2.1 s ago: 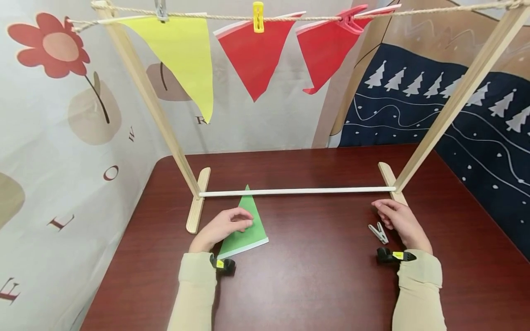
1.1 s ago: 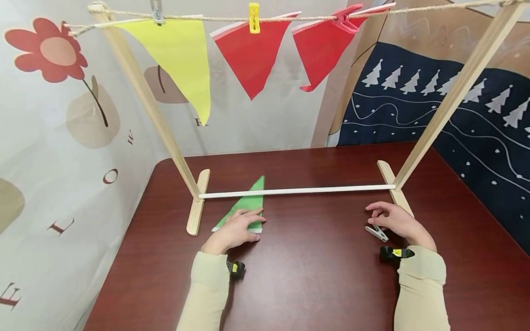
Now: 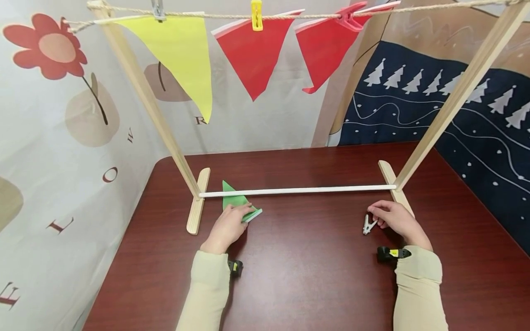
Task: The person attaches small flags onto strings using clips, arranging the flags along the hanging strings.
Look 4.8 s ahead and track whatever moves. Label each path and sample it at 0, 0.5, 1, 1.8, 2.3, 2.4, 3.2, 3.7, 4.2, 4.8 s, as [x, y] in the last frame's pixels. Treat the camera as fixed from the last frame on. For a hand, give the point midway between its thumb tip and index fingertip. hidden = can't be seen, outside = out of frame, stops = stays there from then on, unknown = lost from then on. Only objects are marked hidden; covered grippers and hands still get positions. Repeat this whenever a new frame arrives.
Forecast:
green triangular flag: [237, 202] [244, 204] [248, 216] [250, 221] [252, 222] [252, 222] [252, 221] [254, 223] [258, 229] [260, 225]
light gray clothespin: [369, 225] [371, 226] [373, 228] [375, 224] [371, 218] [370, 217] [368, 211] [365, 217] [368, 212] [365, 211]

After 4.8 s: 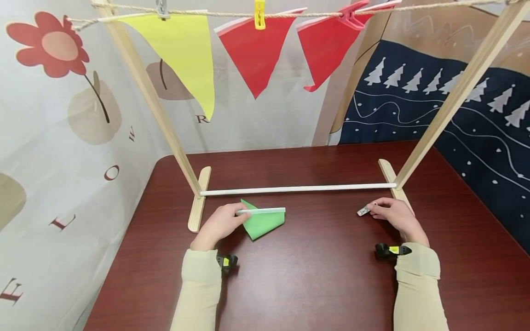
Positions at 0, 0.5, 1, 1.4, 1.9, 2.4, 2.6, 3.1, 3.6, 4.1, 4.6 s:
green triangular flag: [261, 223] [261, 223] [261, 222] [267, 217] [269, 217] [269, 214] [269, 213] stops
light gray clothespin: [365, 210] [365, 208] [365, 207] [366, 203] [370, 202] [367, 202] [361, 203] [362, 203] [368, 196] [366, 187] [363, 183]
left hand: [243, 216] [242, 215] [239, 213] [244, 211] [241, 210] [241, 208] [242, 205] [239, 202] stops
right hand: [362, 207] [363, 204] [365, 202] [366, 200] [369, 196] [367, 198] [363, 201] [362, 200] [369, 195] [367, 189] [366, 186]

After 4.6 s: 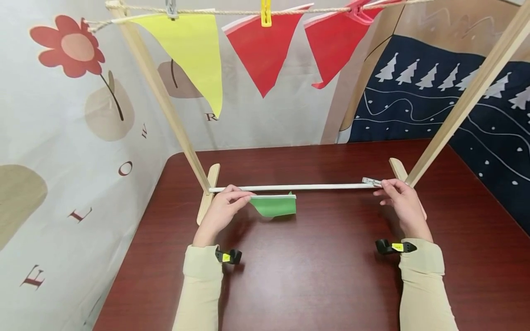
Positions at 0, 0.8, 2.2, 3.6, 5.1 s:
green triangular flag: [275, 206] [281, 205] [297, 192] [305, 173] [331, 142]
light gray clothespin: [373, 182] [387, 171] [409, 148] [436, 106] [460, 62]
left hand: [244, 197] [251, 196] [262, 177] [270, 155] [309, 111]
right hand: [375, 185] [388, 176] [412, 152] [440, 111] [472, 67]

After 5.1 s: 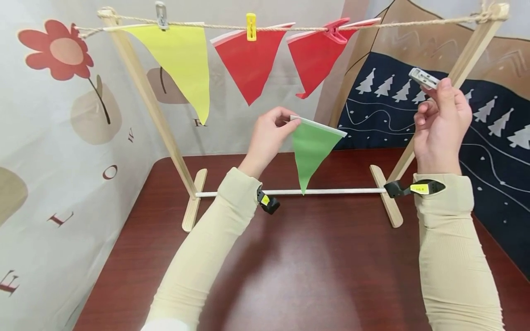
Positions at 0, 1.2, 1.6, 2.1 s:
green triangular flag: [313, 148] [358, 119] [376, 100] [395, 85]
light gray clothespin: [424, 79] [441, 50] [448, 39] [454, 26]
left hand: [293, 119] [330, 89] [343, 71] [357, 53]
right hand: [434, 84] [456, 52] [464, 42] [473, 26]

